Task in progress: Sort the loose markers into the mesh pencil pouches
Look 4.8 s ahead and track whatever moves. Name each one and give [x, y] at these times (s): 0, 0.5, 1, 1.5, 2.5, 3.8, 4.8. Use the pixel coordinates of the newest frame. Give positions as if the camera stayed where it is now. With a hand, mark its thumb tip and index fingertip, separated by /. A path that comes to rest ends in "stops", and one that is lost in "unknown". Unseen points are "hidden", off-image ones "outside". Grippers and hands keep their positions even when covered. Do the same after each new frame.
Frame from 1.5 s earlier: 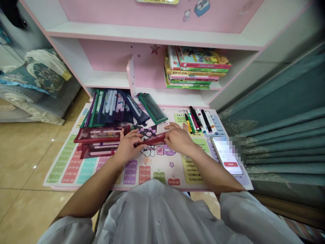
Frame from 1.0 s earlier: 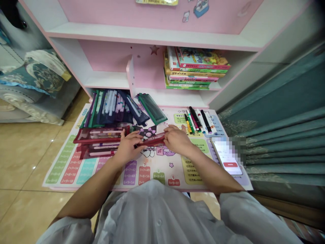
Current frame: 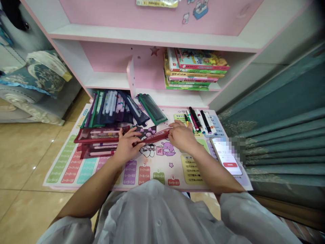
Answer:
red mesh pencil pouch: [155, 137] [155, 137] [156, 137] [157, 137] [158, 136] [135, 125] [115, 127]
left hand: [144, 143]/[141, 146] [143, 143]/[140, 146] [143, 143]/[140, 146] [142, 143]/[140, 146] [143, 143]/[140, 146] [107, 128]/[106, 128] [86, 120]/[84, 122]
right hand: [172, 135]/[168, 136] [173, 133]/[171, 136] [176, 132]/[174, 134] [179, 130]/[176, 133] [185, 127]/[183, 129] [159, 118]/[159, 119] [128, 120]/[131, 121]

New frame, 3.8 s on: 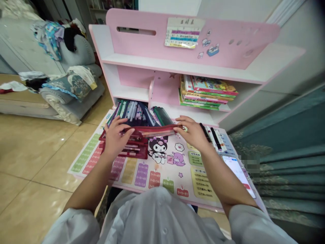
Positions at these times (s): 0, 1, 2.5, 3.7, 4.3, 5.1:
red mesh pencil pouch: [151, 131] [131, 132] [124, 133] stops
green mesh pencil pouch: [162, 117] [162, 117] [164, 119] [174, 125] [170, 149] [174, 150]
left hand: [132, 129]/[131, 130] [113, 121]/[111, 123] [144, 132]/[142, 129] [152, 137]/[147, 125] [157, 152]/[157, 154] [163, 160]/[162, 161]
right hand: [175, 127]/[175, 129] [146, 126]/[148, 128] [167, 131]/[171, 130] [198, 131]/[196, 132] [182, 140]/[181, 141] [165, 157]/[166, 157]

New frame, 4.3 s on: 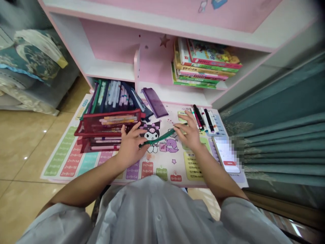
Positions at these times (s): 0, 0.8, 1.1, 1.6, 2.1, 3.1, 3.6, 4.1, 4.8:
green mesh pencil pouch: [161, 138] [167, 139] [168, 138] [169, 139] [171, 140] [170, 141] stops
left hand: [148, 143]/[148, 146] [155, 151]/[154, 151] [154, 150]/[155, 150] [154, 151]/[155, 151] [154, 150]/[155, 150] [156, 151]/[155, 152] [154, 150]/[154, 151] [153, 149]/[153, 151] [150, 147]/[151, 149]
right hand: [175, 127]/[174, 127] [157, 148]/[158, 148] [159, 147]/[159, 148] [158, 149]/[159, 150] [159, 147]/[159, 149] [162, 146]/[162, 152] [164, 144]/[164, 150] [166, 143]/[166, 149] [169, 140]/[170, 146]

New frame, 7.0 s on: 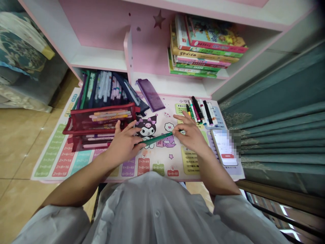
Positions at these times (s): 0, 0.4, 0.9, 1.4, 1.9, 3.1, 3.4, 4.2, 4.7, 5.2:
green mesh pencil pouch: [165, 136] [165, 135] [165, 134] [165, 134] [165, 134] [166, 133] [166, 133] [166, 132] [161, 126] [162, 129]
left hand: [144, 143]/[142, 145] [144, 143]/[142, 145] [144, 143]/[143, 145] [144, 143]/[142, 145] [144, 143]/[143, 144] [144, 143]/[142, 145] [144, 143]/[142, 145] [144, 144]/[142, 146] [148, 144]/[145, 147] [157, 148]/[153, 147]
right hand: [173, 131]/[176, 136] [175, 129]/[177, 135] [178, 127]/[179, 133] [181, 126]/[183, 130] [182, 125]/[183, 129] [188, 122]/[187, 125] [190, 121]/[189, 124] [194, 120]/[193, 123] [174, 122]/[177, 130] [165, 130]/[165, 134]

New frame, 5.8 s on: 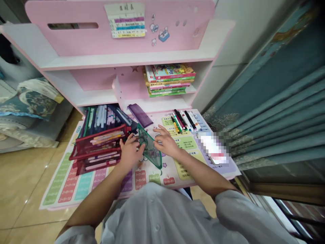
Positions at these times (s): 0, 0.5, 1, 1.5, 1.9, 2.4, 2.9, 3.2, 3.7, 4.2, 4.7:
green mesh pencil pouch: [150, 147] [148, 150] [149, 151] [150, 151] [149, 151] [150, 152] stops
yellow marker with black cap: [175, 125] [175, 125] [175, 125] [175, 125] [172, 123] [154, 128] [147, 149] hidden hidden hidden hidden
green marker: [178, 125] [178, 125] [178, 125] [178, 125] [178, 125] [178, 125] [178, 125] [178, 125] [178, 125] [161, 125] [142, 145]
right hand: [154, 142]/[156, 146] [170, 125]/[172, 127] [176, 125]/[178, 124] [175, 125]/[178, 124] [174, 126]/[176, 125] [159, 135]/[160, 139] [150, 153]/[151, 155] [145, 152]/[147, 152] [168, 126]/[171, 125] [165, 129]/[166, 132] [147, 153]/[151, 156]

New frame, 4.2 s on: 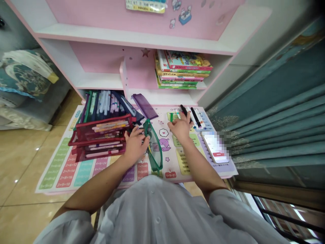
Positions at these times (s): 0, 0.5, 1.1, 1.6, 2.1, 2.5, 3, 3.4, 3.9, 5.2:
green marker: [172, 119] [152, 136] hidden hidden hidden hidden hidden hidden hidden hidden
white marker with teal band: [181, 117] [181, 117] [181, 117] [178, 116] [159, 128] [150, 139] hidden hidden hidden hidden
thick black marker: [184, 110] [184, 110] [184, 110] [184, 110] [184, 110] [184, 110] [184, 110] [184, 111] [180, 112] [152, 146]
right hand: [171, 123]/[171, 127] [151, 146]/[154, 149] [165, 123]/[166, 123] [179, 120]/[181, 118] [163, 134]/[166, 138] [153, 148]/[154, 149] [173, 119]/[174, 118] [185, 118]/[190, 114] [182, 117]/[182, 119] [157, 130]/[160, 131]

